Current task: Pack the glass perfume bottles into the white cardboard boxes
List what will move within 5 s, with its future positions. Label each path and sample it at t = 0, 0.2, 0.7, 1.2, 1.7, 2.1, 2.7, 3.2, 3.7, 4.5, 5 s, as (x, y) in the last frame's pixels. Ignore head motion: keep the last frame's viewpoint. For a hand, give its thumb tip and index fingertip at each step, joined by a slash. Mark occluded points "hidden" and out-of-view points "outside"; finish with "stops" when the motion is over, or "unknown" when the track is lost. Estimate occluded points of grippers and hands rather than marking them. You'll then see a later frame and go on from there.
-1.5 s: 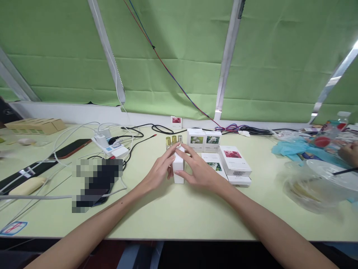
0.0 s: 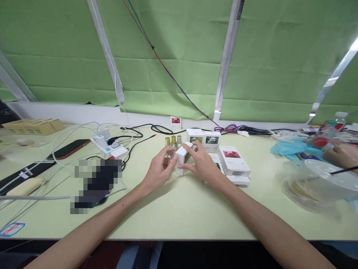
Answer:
white perfume box with amber picture: (183, 158) (185, 157) (193, 151) (196, 150) (198, 149) (200, 149) (202, 149) (207, 148) (210, 148) (211, 147) (212, 146)
white perfume box with red flower picture: (233, 160) (233, 160) (233, 160) (233, 160) (233, 160) (233, 160) (233, 160) (233, 160) (233, 160) (241, 163) (243, 165)
left hand: (178, 156)/(177, 152) (179, 157)/(178, 153) (179, 158)/(178, 154) (179, 159)/(179, 156) (180, 159)/(179, 157) (180, 159)/(180, 157) (180, 160)/(180, 158) stops
right hand: (180, 166)/(181, 144) (182, 163)/(183, 143) (191, 155)/(194, 139) (193, 152)/(199, 138) (195, 150)/(202, 137) (197, 149)/(205, 137) (197, 149)/(206, 139) (202, 147)/(211, 138) (205, 147)/(213, 137) (205, 146)/(213, 137) (208, 146)/(217, 137)

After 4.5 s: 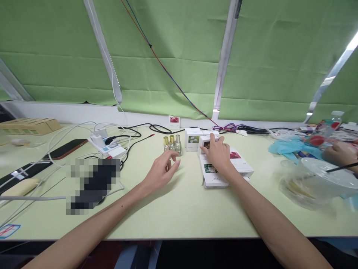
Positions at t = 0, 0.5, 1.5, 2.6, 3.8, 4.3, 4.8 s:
right hand: (203, 146)/(211, 137) (206, 145)/(215, 136) (210, 149)/(210, 131) (207, 147)/(204, 130) (205, 149)/(202, 131) (202, 147)/(201, 128) (201, 144)/(207, 137)

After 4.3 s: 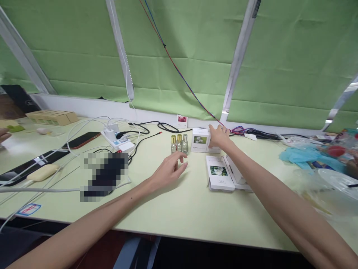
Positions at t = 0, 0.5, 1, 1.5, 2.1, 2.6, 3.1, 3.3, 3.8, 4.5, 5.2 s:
white perfume box with red flower picture: (241, 170) (249, 168) (245, 167) (243, 167) (231, 165) (228, 164) (227, 163) (226, 162) (218, 159) (208, 159) (202, 163)
white perfume box with green and white flower picture: (220, 173) (220, 173) (220, 173) (220, 173) (209, 170) (207, 169) (212, 174) stops
white perfume box with dark floral picture: (242, 184) (242, 184) (242, 184) (242, 184) (232, 181) (230, 180) (232, 173) stops
left hand: (186, 163)/(187, 160) (184, 162)/(185, 158) (187, 165)/(187, 162) (189, 170)/(190, 169) (196, 178)/(194, 171) (195, 179)/(195, 171) (195, 177)/(195, 171) (194, 179)/(195, 172) (194, 187)/(195, 176) (193, 174)/(194, 170) (187, 155)/(188, 154)
right hand: (209, 147)/(210, 128) (210, 144)/(216, 138) (225, 151)/(234, 148) (223, 154)/(232, 152) (215, 151)/(224, 150) (212, 150)/(221, 148) (213, 148)/(222, 144) (212, 147)/(221, 143) (205, 145)/(211, 140) (195, 148)/(198, 135) (187, 158)/(188, 138)

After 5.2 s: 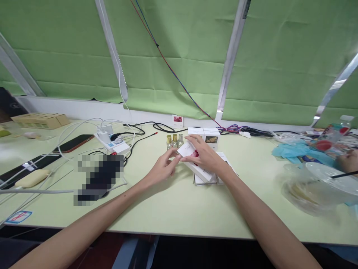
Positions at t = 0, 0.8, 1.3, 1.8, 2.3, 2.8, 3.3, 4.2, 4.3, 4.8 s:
glass perfume bottle with gold cap and pink label: (169, 144) (169, 144) (169, 144) (169, 144) (169, 144) (169, 144) (169, 144) (172, 155) (172, 156) (175, 159)
left hand: (181, 155)/(183, 154) (183, 156)/(178, 160) (180, 152)/(175, 157) (179, 151)/(176, 156) (187, 166)/(188, 159) (172, 152)/(173, 142) (173, 153)/(171, 137) (174, 152)/(173, 148) (173, 151)/(172, 150) (175, 152)/(176, 150)
right hand: (181, 158)/(182, 138) (196, 140)/(193, 136) (196, 144)/(194, 144) (194, 146)/(193, 143) (190, 150)/(191, 143) (187, 162)/(185, 148) stops

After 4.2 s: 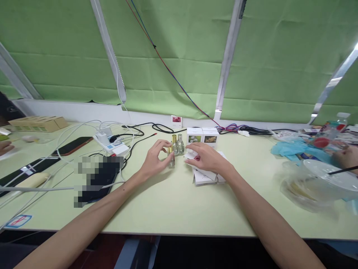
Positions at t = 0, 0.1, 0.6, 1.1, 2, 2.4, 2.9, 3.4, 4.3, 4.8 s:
left hand: (173, 153)/(172, 149) (172, 152)/(171, 151) (173, 152)/(174, 150) (174, 151)/(176, 149) (174, 159)/(176, 152) (172, 167)/(179, 151) (177, 162)/(179, 147) (177, 161)/(178, 150) (177, 161)/(177, 151) (176, 158)/(171, 148)
right hand: (186, 161)/(184, 149) (186, 161)/(184, 149) (187, 160)/(184, 149) (188, 160)/(188, 147) (189, 160)/(189, 146) (189, 159)/(189, 145) (187, 156)/(187, 142) (185, 155)/(181, 140) (189, 150)/(182, 137) (186, 157)/(185, 138)

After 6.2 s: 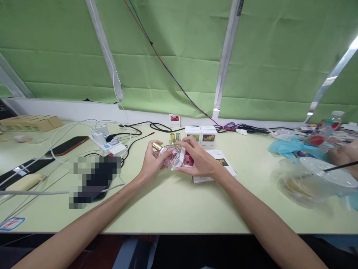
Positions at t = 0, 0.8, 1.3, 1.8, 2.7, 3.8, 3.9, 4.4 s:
left hand: (174, 148)/(163, 145) (174, 149)/(165, 145) (174, 147)/(166, 146) (175, 148)/(167, 149) (176, 150)/(169, 149) stops

